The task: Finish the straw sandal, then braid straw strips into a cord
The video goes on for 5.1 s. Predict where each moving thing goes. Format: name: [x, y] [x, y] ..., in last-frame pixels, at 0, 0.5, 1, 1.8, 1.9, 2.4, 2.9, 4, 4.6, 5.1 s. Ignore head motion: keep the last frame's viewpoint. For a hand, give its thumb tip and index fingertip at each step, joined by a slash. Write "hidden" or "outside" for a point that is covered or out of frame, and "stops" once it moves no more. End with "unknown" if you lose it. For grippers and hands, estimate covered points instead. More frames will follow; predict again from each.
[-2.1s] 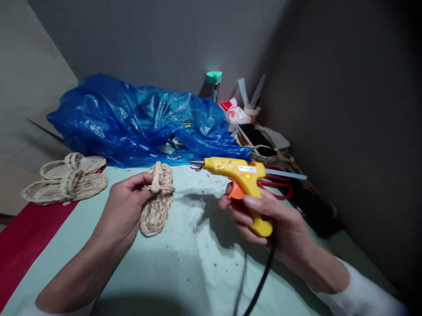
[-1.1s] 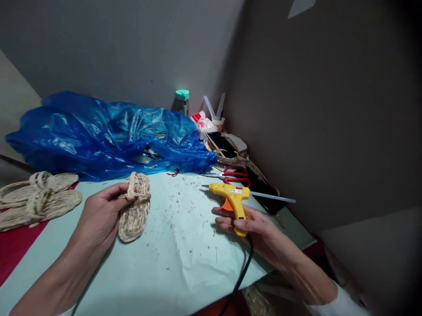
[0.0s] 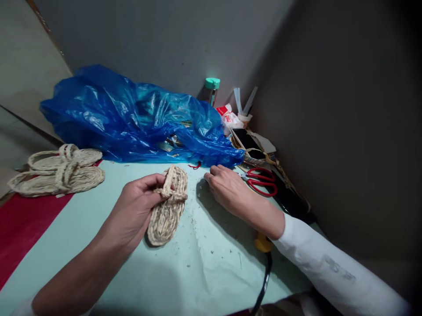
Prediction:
woven straw sandal: [167, 206] [178, 211] [184, 214] [184, 214] [184, 214] [184, 215] [183, 215] [171, 207] [182, 211] [184, 210]
small pearl bead: hidden [201, 193] [195, 199] hidden hidden hidden [187, 203] [167, 178] [185, 190] [195, 192]
left hand: [176, 197]/[176, 183] [184, 207]/[183, 199] [185, 209]/[189, 206] [185, 214]/[188, 209] [185, 213]/[188, 209] [186, 213]/[187, 208] [187, 212]/[187, 201] [173, 193]/[168, 177] [183, 195]/[180, 184] [188, 200]/[185, 191]
right hand: [214, 183]/[212, 187] [205, 197]/[202, 195] [200, 209]/[196, 201] [201, 211]/[192, 205] [202, 210]/[192, 205] [206, 201]/[198, 218] [226, 175]/[216, 167] [209, 189]/[206, 192] [214, 185]/[211, 186] [215, 200]/[212, 194]

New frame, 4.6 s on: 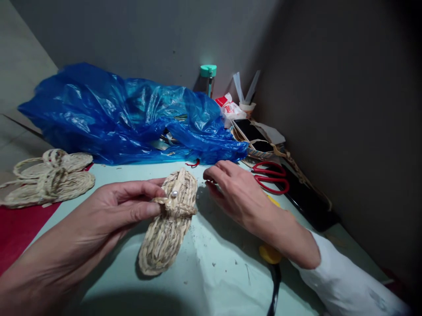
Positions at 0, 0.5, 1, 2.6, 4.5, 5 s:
woven straw sandal: [169, 222] [174, 218] [175, 219] [176, 221] hidden [163, 206]
small pearl bead: [173, 195] [188, 196] [190, 198] [194, 202] hidden [168, 180]
small pearl bead: hidden [202, 200] [193, 207] hidden hidden [166, 183]
left hand: [169, 202]/[169, 188] [178, 206]/[176, 195] [181, 205]/[178, 195] [184, 206]/[174, 199] unknown
right hand: [212, 185]/[209, 187] [207, 207]/[203, 200] [204, 216]/[192, 208] [199, 219]/[190, 216] [224, 182]/[217, 183] [203, 201]/[205, 208]

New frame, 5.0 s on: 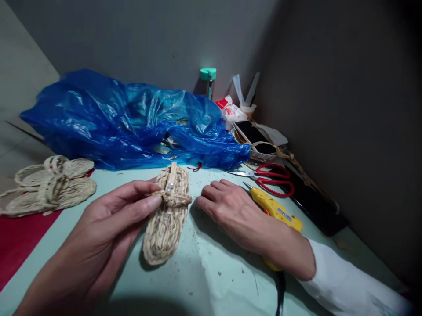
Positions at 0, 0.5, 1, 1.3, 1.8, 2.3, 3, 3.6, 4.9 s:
woven straw sandal: [167, 214] [176, 219] [178, 225] [181, 227] [183, 229] [183, 229] [183, 230] [178, 245] [183, 223]
small pearl bead: [171, 186] [185, 196] [188, 197] [193, 202] [197, 205] [198, 206] [196, 204] [180, 210] [178, 215]
small pearl bead: [169, 190] [183, 200] [186, 201] [191, 207] [195, 210] hidden hidden [176, 215] [173, 218]
small pearl bead: hidden [203, 206] [204, 212] hidden hidden hidden hidden [172, 221] [168, 221]
left hand: [166, 199]/[160, 186] [177, 204]/[172, 191] [179, 207]/[175, 192] [185, 210]/[180, 199] [189, 210]/[183, 203] [191, 213]/[185, 207] [189, 213]/[183, 205] [179, 213]/[181, 200] [175, 218]/[181, 210]
right hand: [206, 207]/[209, 213] [209, 209]/[205, 206] [202, 213]/[205, 211] [207, 226]/[197, 222] [201, 231]/[186, 229] [206, 221]/[189, 218] [210, 223]/[190, 217] [208, 197]/[202, 198] [202, 208]/[206, 204]

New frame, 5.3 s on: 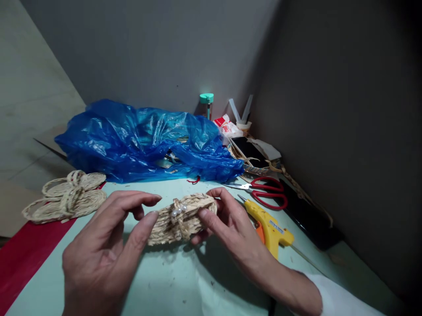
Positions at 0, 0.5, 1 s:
woven straw sandal: [181, 220] [180, 216] [75, 247]
left hand: [153, 212]/[157, 203] [174, 209]/[175, 206] [54, 247]/[73, 228]
right hand: [201, 207]/[203, 203] [208, 201]/[203, 194] [200, 218]/[195, 202]

